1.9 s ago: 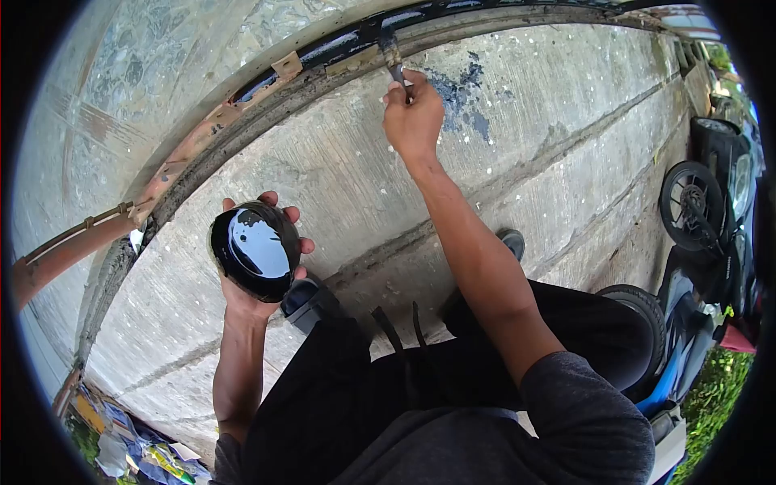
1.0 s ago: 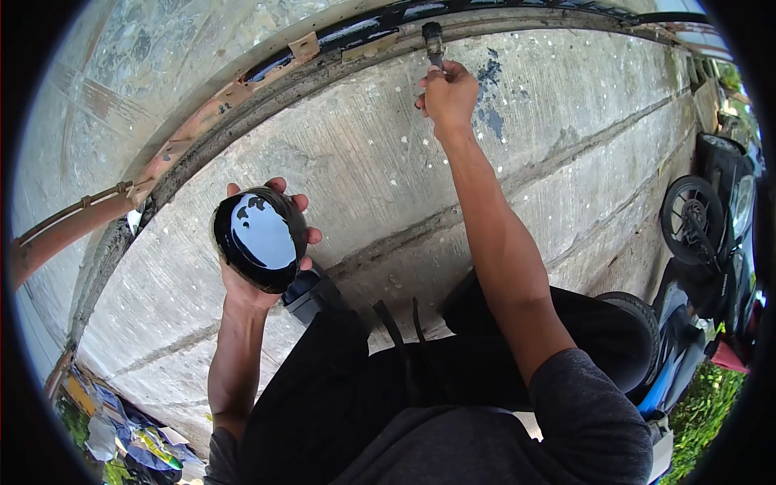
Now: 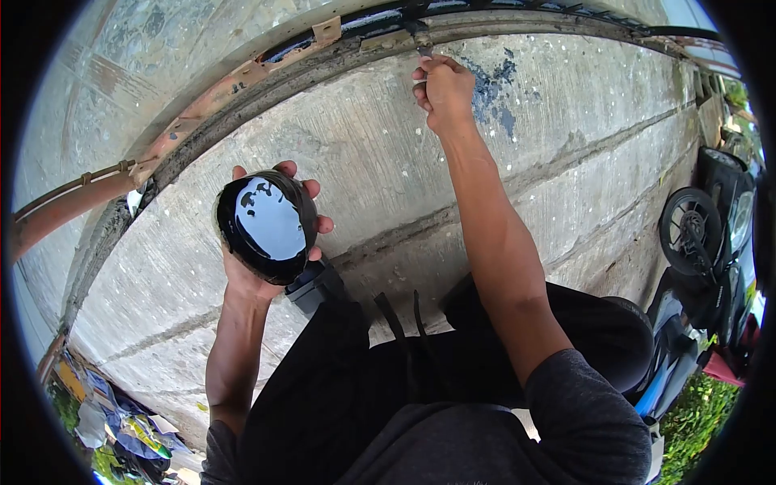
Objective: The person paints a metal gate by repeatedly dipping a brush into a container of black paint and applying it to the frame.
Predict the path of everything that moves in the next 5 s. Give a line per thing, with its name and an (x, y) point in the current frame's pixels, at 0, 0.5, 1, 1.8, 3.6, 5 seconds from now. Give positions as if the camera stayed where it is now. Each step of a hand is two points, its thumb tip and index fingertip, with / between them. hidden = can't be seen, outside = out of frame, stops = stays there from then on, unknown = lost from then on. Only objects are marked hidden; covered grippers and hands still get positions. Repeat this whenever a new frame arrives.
round black paint container: (267, 227) (249, 234) (233, 246) (243, 233) (98, 72) (178, 10)
paintbrush with gray and yellow handle: (426, 51) (365, 65) (340, 82) (374, 87) hidden hidden
left hand: (229, 177)/(286, 161) (209, 186)/(266, 169) (193, 198)/(244, 183) (204, 190)/(257, 169) unknown
right hand: (419, 58)/(422, 59) (364, 79)/(365, 77) (342, 94)/(343, 89) (384, 100)/(379, 94) unknown

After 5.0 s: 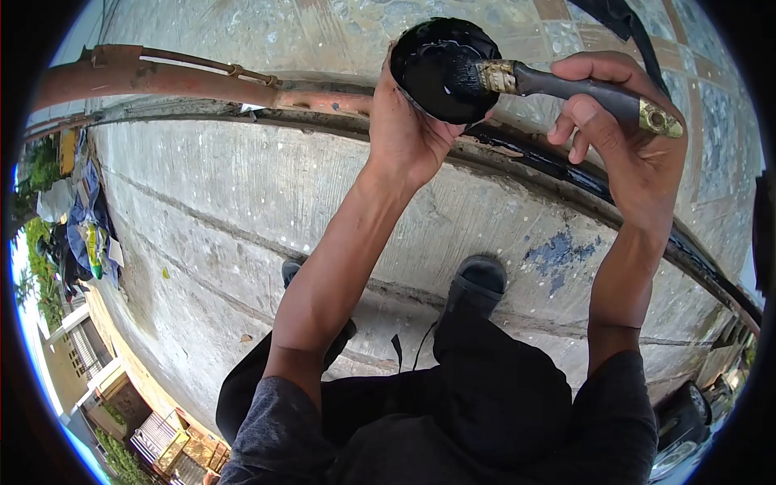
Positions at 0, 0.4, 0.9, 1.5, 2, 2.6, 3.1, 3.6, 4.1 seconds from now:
round black paint container: (444, 72) (424, 83) (428, 86) (432, 75) (436, 68) (336, 36) (232, 140) (228, 159) (217, 127)
paintbrush with gray and yellow handle: (552, 85) (529, 102) (514, 110) (512, 74) (544, 93) (524, 104) (487, 104) (472, 114) (499, 107)
left hand: (395, 49)/(456, 45) (372, 60)/(438, 54) (378, 64)/(431, 57) (386, 55)/(434, 49) (411, 52)/(453, 47) (307, 25)/outside (219, 131)/(254, 90) (218, 151)/(246, 114) (206, 121)/(249, 78)
right hand: (577, 98)/(564, 73) (560, 137)/(542, 104) (544, 135)/(532, 108) (554, 82)/(535, 65) (603, 105)/(571, 85) (552, 103)/(539, 99) (493, 105)/(488, 104) (492, 115)/(487, 114) (517, 89)/(515, 98)

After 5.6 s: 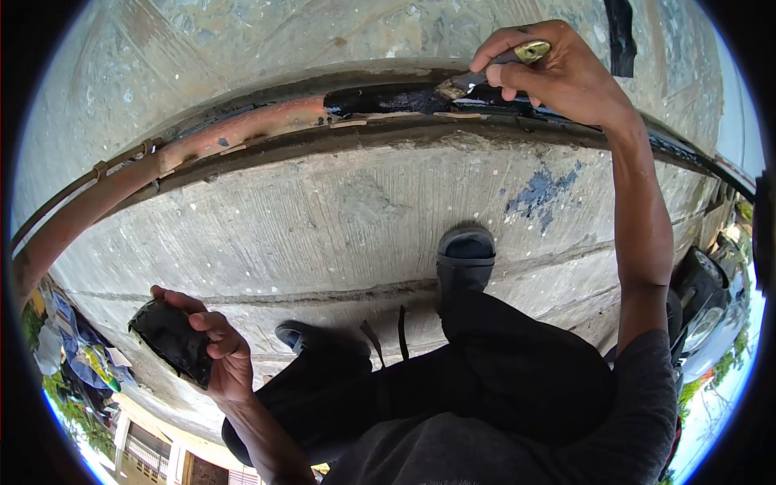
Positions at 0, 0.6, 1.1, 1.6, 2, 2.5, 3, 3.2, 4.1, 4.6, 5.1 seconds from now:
round black paint container: (173, 341) (188, 339) (206, 328) (207, 336) (205, 345) (206, 352) (207, 356) (208, 361) (212, 379) (221, 394) (234, 388)
paintbrush with gray and yellow handle: (473, 79) (512, 72) (522, 79) (581, 102) (618, 106) (536, 53) (394, 61) (441, 48) (526, 90) (551, 136) (543, 166)
left hand: (153, 333)/(153, 284) (169, 333)/(169, 286) (183, 321)/(191, 269) (186, 327)/(191, 277) (185, 340)/(188, 285) (184, 343)/(186, 294) (187, 347)/(187, 303) (187, 350)/(187, 308) (191, 373)/(189, 330) (200, 388)/(196, 348) (217, 384)/(216, 343)
right hand: (487, 69)/(477, 70) (539, 79)/(524, 71) (558, 67)/(542, 65) (608, 93)/(595, 87) (633, 93)/(625, 95) (566, 55)/(550, 50) (436, 35)/(426, 43) (449, 19)/(446, 32) (547, 85)/(531, 79) (588, 138)/(572, 123) (553, 171)/(546, 160)

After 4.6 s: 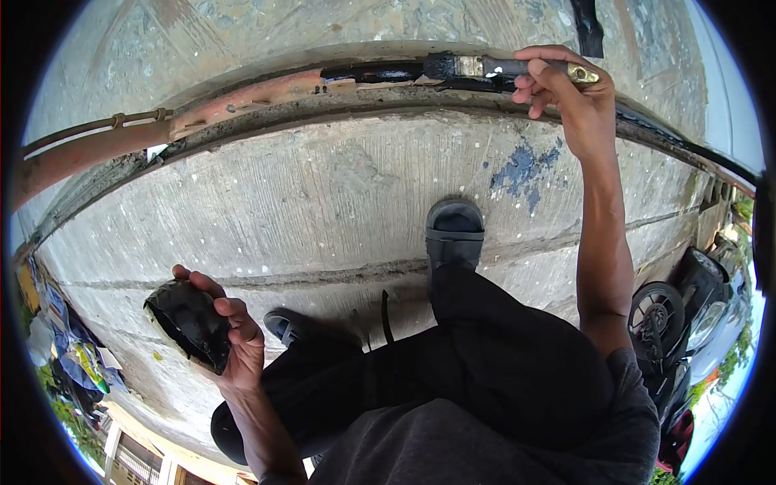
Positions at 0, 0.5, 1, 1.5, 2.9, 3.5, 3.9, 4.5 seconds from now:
round black paint container: (189, 324) (203, 312) (225, 315) (207, 266) (199, 176) (214, 185) (218, 184) (199, 163)
paintbrush with gray and yellow handle: (504, 68) (508, 105) (522, 96) (499, 140) (447, 159) (446, 122) (454, 117) (458, 132)
left hand: (170, 316)/(174, 266) (186, 305)/(195, 254) (206, 308)/(219, 257) (191, 261)/(209, 201) (164, 175)/(192, 135) (169, 168)/(200, 137) (174, 166)/(208, 135) (174, 166)/(200, 122)
right hand: (536, 64)/(520, 56) (518, 109)/(510, 100) (528, 100)/(521, 94) (504, 154)/(497, 137) (456, 175)/(451, 154) (470, 153)/(455, 133) (479, 150)/(462, 128) (481, 157)/(466, 131)

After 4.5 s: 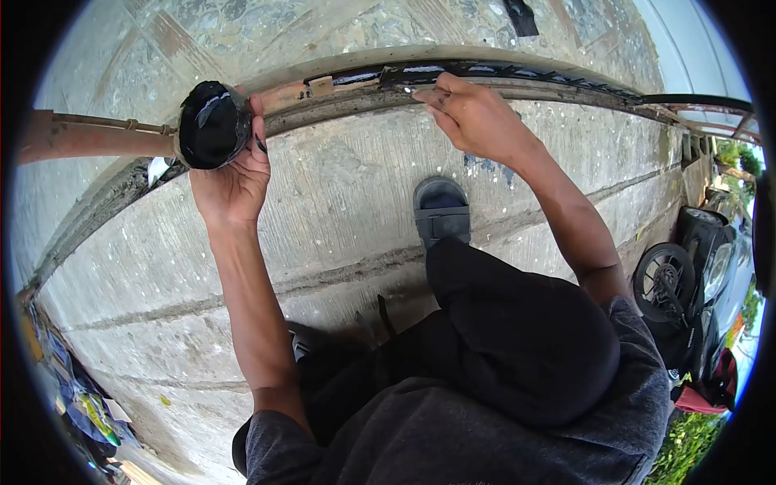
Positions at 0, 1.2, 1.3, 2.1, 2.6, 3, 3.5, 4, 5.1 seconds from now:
round black paint container: (215, 125) (245, 126) (245, 127) (239, 134) (240, 132) (240, 145) (241, 154) (244, 145) (239, 142)
paintbrush with gray and yellow handle: (415, 91) (421, 87) (420, 87) (450, 68) (446, 84) (408, 107) (411, 105) (451, 94) (454, 94)
left hand: (194, 127)/(219, 93) (225, 126)/(254, 96) (227, 127)/(255, 97) (220, 135)/(249, 105) (220, 135)/(249, 103) (218, 139)/(244, 110) (216, 142)/(240, 115) (223, 140)/(251, 109) (218, 139)/(246, 107)
right hand: (437, 107)/(421, 90) (433, 98)/(429, 84) (432, 101)/(427, 87) (462, 75)/(453, 64) (457, 90)/(450, 80) (423, 115)/(411, 102) (424, 114)/(413, 101) (462, 106)/(456, 93) (458, 111)/(449, 101)

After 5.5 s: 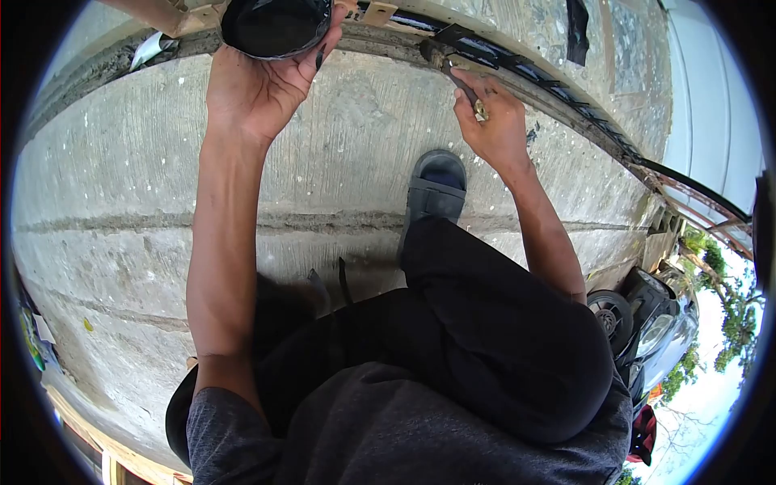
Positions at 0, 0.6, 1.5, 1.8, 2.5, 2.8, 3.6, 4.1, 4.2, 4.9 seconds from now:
round black paint container: (276, 24) (269, 16) (332, 19) (337, 11) outside (189, 7) (198, 6) outside (202, 2) outside
paintbrush with gray and yellow handle: (457, 79) (523, 24) outside outside outside outside outside outside outside outside
left hand: (256, 3)/outside (242, 8)/outside (280, 10)/outside (288, 2)/outside outside (172, 9)/outside (176, 9)/outside (186, 2)/outside (182, 4)/outside (189, 2)/outside
right hand: (464, 93)/(457, 74) (534, 33)/(528, 18) outside outside outside outside outside outside outside outside

